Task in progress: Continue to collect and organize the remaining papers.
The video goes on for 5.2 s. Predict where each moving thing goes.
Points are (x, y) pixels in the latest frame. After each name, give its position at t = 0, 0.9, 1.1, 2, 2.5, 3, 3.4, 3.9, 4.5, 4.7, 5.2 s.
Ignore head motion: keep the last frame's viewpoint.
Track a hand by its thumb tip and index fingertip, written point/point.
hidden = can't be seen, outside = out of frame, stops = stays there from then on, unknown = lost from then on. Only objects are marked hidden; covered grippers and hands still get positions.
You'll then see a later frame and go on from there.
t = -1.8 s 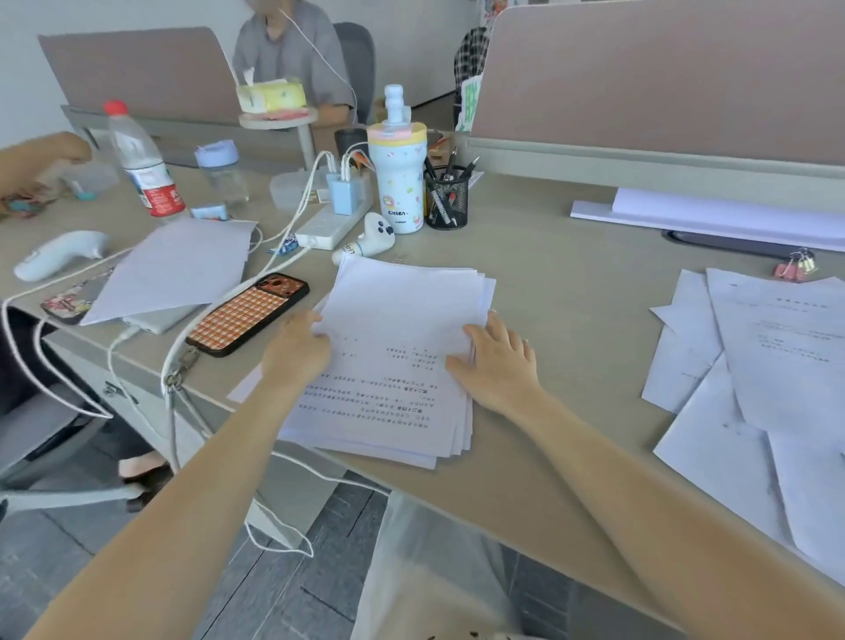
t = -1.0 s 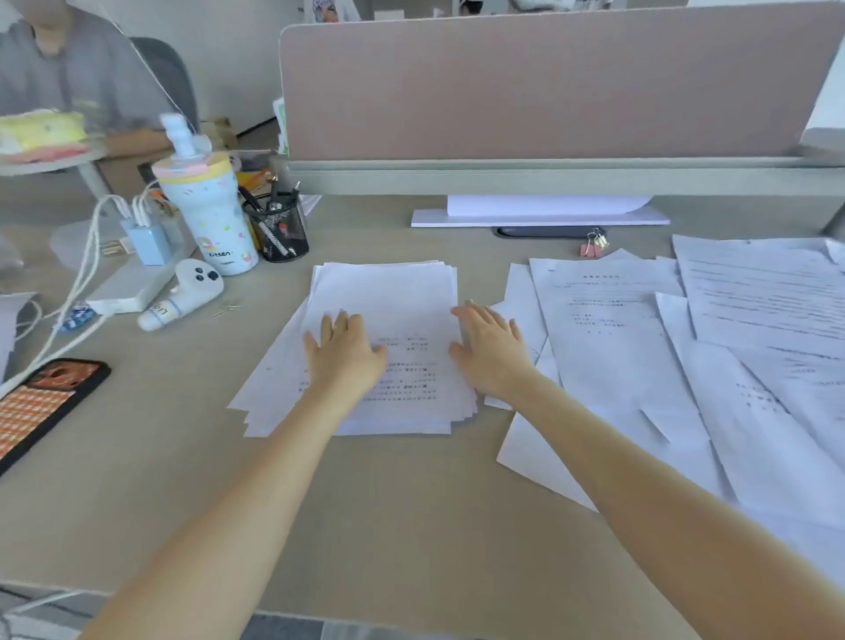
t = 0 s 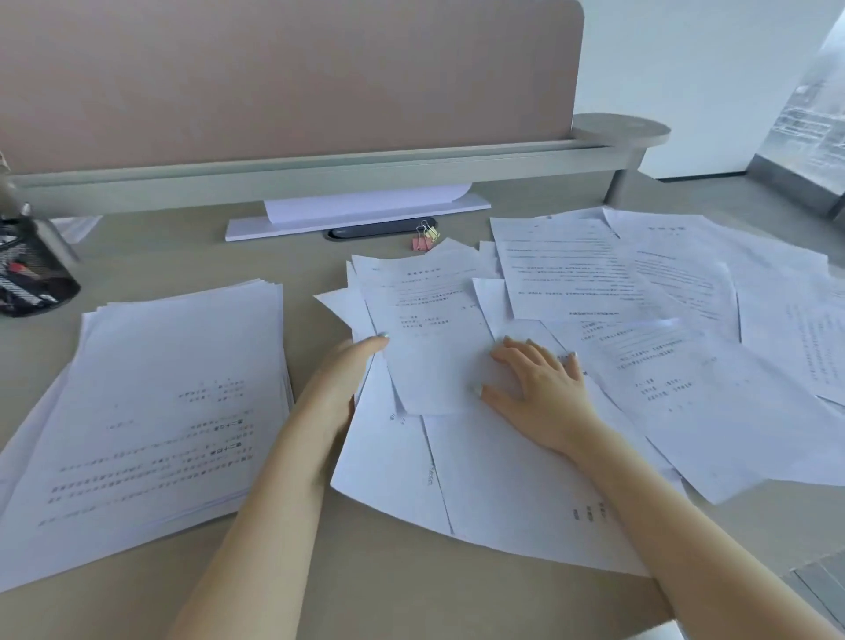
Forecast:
bunch of white contract sheets: (456, 402) (452, 411) (458, 402) (423, 404) (437, 400) (385, 354) (294, 292) (300, 296) (349, 318) (344, 338) (382, 387)
left hand: (390, 334)/(397, 334) (387, 344)/(392, 340) (382, 352)/(385, 330) (390, 346)/(403, 338) (388, 352)/(392, 341) (312, 340)/(313, 312) (186, 309)/(196, 283) (275, 358)/(283, 342) (264, 349)/(259, 319) (267, 371)/(269, 342) (284, 387)/(291, 356)
right hand: (472, 384)/(488, 348) (417, 342)/(435, 316) (470, 369)/(496, 334) (425, 348)/(432, 348) (458, 326)/(442, 321) (561, 331)/(562, 312) (534, 301)/(535, 301) (537, 356)/(496, 375) (508, 284)/(500, 276) (526, 321)/(512, 312) (513, 313)/(506, 315)

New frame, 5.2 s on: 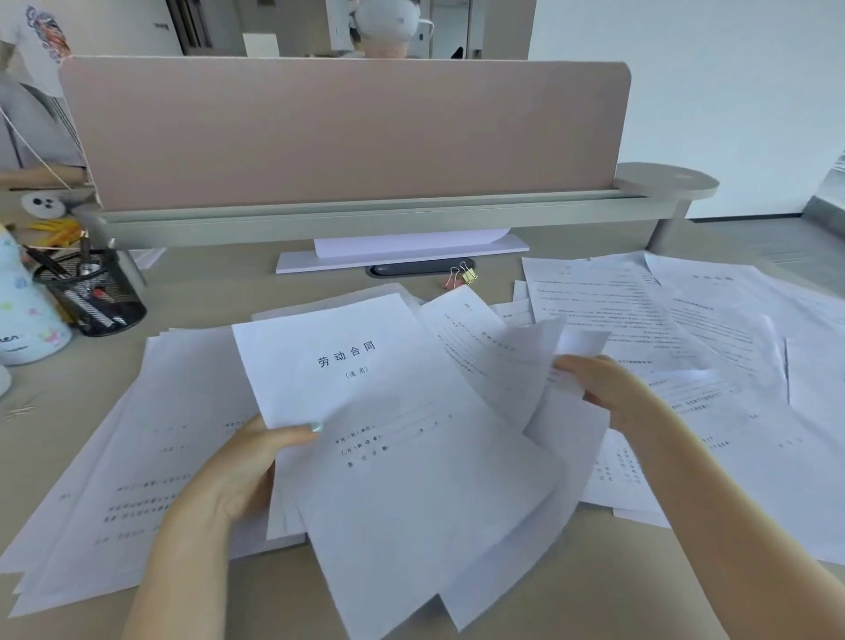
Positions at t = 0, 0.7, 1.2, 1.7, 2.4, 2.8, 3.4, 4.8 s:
bunch of white contract sheets: (416, 435) (439, 430) (468, 438) (476, 439) (450, 456) (467, 448) (431, 420) (454, 444)
left hand: (324, 430)/(331, 397) (323, 428)/(332, 398) (356, 432)/(367, 409) (391, 426)/(396, 408) (354, 426)/(354, 399) (342, 394)/(342, 391) (357, 401)/(354, 369) (308, 356)/(361, 378)
right hand: (550, 365)/(542, 366) (570, 350)/(563, 354) (602, 351)/(594, 350) (585, 344)/(584, 355) (674, 261)/(651, 273) (548, 363)/(537, 364) (479, 331)/(478, 340) (521, 412)/(501, 400)

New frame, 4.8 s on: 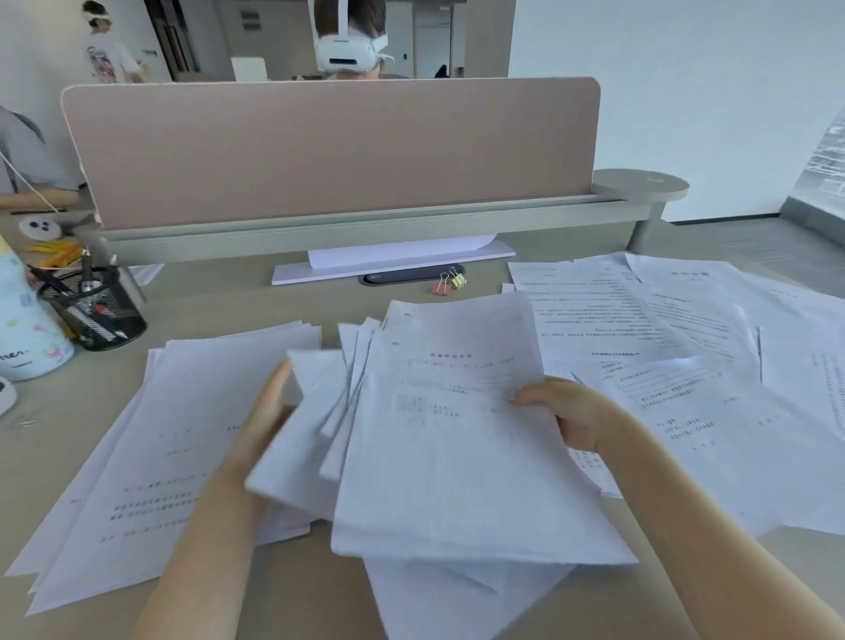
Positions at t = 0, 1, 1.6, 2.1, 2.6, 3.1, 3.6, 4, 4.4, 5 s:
bunch of white contract sheets: (449, 435) (457, 167) (432, 276) (438, 268) (283, 333) (227, 436) (216, 444) stops
bunch of white text pages: (621, 363) (621, 363) (621, 363) (621, 363) (621, 363) (621, 363) (611, 378) (525, 411) (491, 435) (479, 429)
loose white printed sheets: (772, 323) (772, 323) (772, 323) (772, 323) (772, 323) (772, 323) (772, 323) (745, 383) (685, 389) (685, 389)
left hand: (308, 357)/(359, 377) (338, 143)/(333, 137) (324, 229)/(329, 231) (353, 295)/(343, 287) (214, 362)/(217, 358) (199, 438)/(195, 395) (465, 365)/(445, 368) (416, 349)/(417, 371) (387, 396)/(393, 389) (403, 408)/(407, 395)
right hand: (512, 404)/(493, 394) (524, 191)/(517, 178) (502, 245)/(490, 237) (492, 292)/(487, 289) (379, 351)/(387, 298) (341, 404)/(332, 395) (625, 382)/(639, 362) (547, 412)/(552, 390) (532, 388)/(550, 344) (492, 359)/(507, 365)

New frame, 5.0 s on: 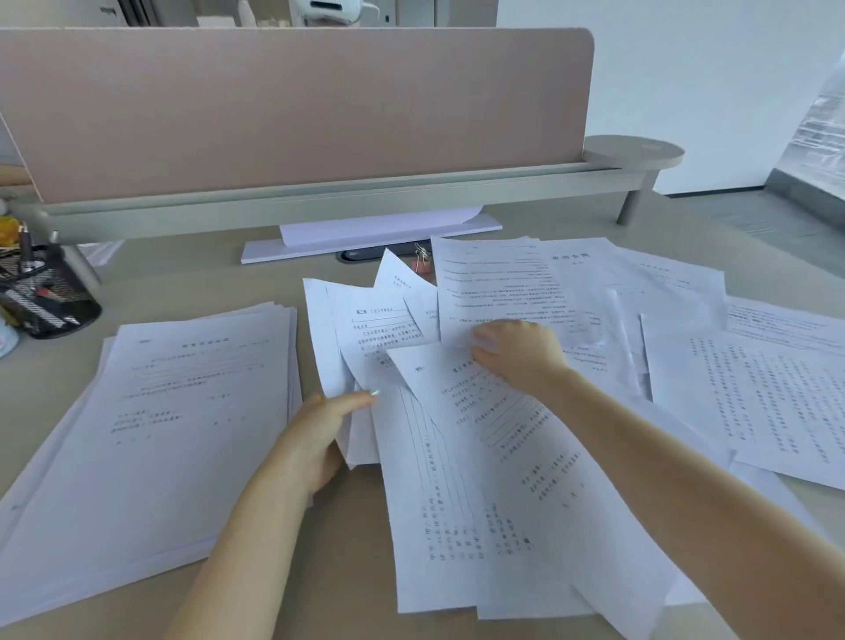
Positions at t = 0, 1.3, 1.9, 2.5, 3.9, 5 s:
bunch of white text pages: (462, 416) (466, 417) (458, 413) (261, 319) (386, 365) (425, 452)
left hand: (381, 395)/(386, 380) (384, 378)/(392, 380) (378, 411)/(388, 391) (134, 332)/(143, 328) (331, 408)/(334, 382) (298, 403)/(292, 366)
right hand: (477, 339)/(493, 346) (548, 363)/(574, 341) (534, 341)/(527, 336) (554, 366)/(557, 343) (545, 347)/(533, 343) (532, 362)/(518, 354)

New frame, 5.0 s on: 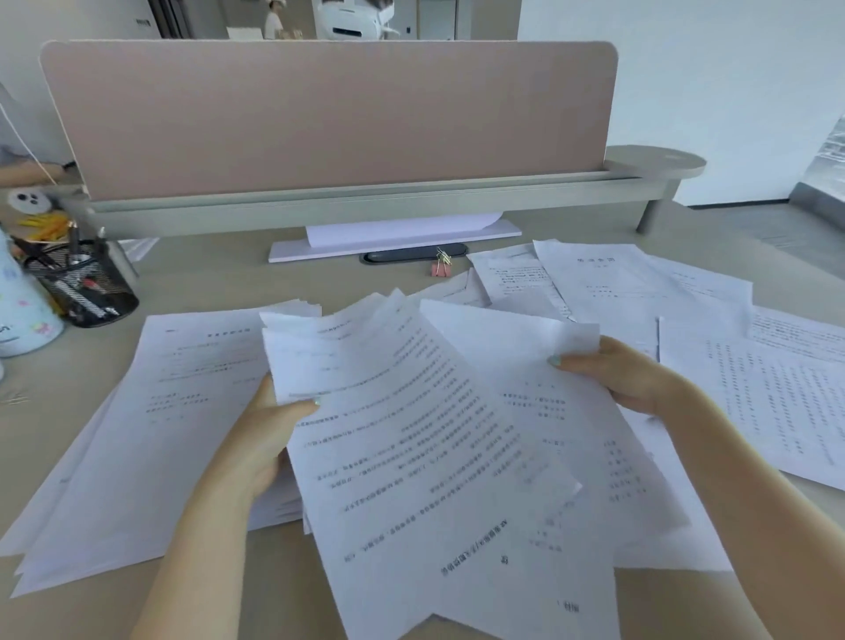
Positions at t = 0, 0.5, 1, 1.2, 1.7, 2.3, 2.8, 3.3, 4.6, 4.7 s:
bunch of white text pages: (442, 449) (429, 439) (419, 435) (415, 422) (411, 428) (401, 426) (384, 395) (378, 358) (492, 425) (499, 421)
left hand: (325, 394)/(320, 358) (323, 405)/(329, 375) (335, 388)/(329, 353) (337, 382)/(336, 350) (328, 374)/(331, 336) (334, 375)/(328, 351) (310, 373)/(304, 342) (272, 348)/(281, 337) (437, 338)/(434, 330) (454, 337)/(448, 335)
right hand: (552, 364)/(537, 356) (525, 325)/(520, 302) (463, 325)/(464, 337) (472, 303)/(475, 319) (481, 309)/(483, 312) (475, 330)/(460, 337) (524, 290)/(517, 282) (530, 346)/(505, 346) (588, 335)/(561, 358) (562, 361)/(548, 369)

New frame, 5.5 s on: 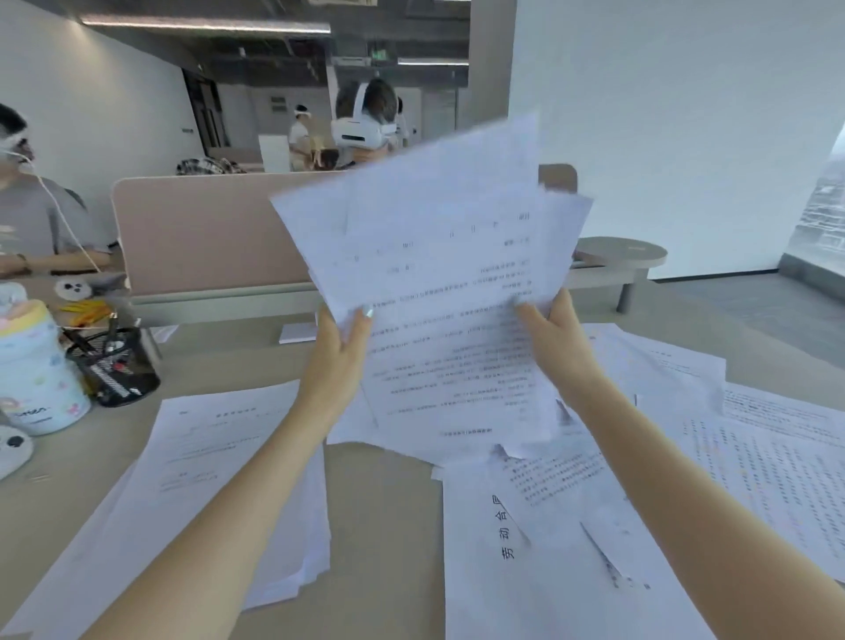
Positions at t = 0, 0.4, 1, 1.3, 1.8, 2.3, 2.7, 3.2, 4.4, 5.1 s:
bunch of white text pages: (442, 310) (430, 288) (434, 271) (435, 352) (421, 379) (399, 323) (219, 465) (213, 496) stops
loose white printed sheets: (607, 475) (607, 475) (607, 475) (607, 475) (607, 475) (607, 475) (607, 475) (607, 475) (584, 485) (566, 474)
left hand: (368, 301)/(355, 278) (331, 283)/(340, 305) (350, 279)/(350, 263) (358, 302)/(314, 285) (353, 353)/(360, 342) (339, 379)/(345, 362) (128, 487)/(138, 469) (312, 452)/(304, 419) (429, 400)/(428, 406) (457, 429)/(458, 422)
right hand: (519, 290)/(525, 271) (522, 273)/(515, 276) (512, 284)/(505, 276) (509, 311)/(518, 337) (495, 347)/(505, 368) (468, 369)/(463, 358) (308, 455)/(300, 420) (453, 426)/(457, 406) (577, 452)/(586, 425) (505, 507)/(499, 429)

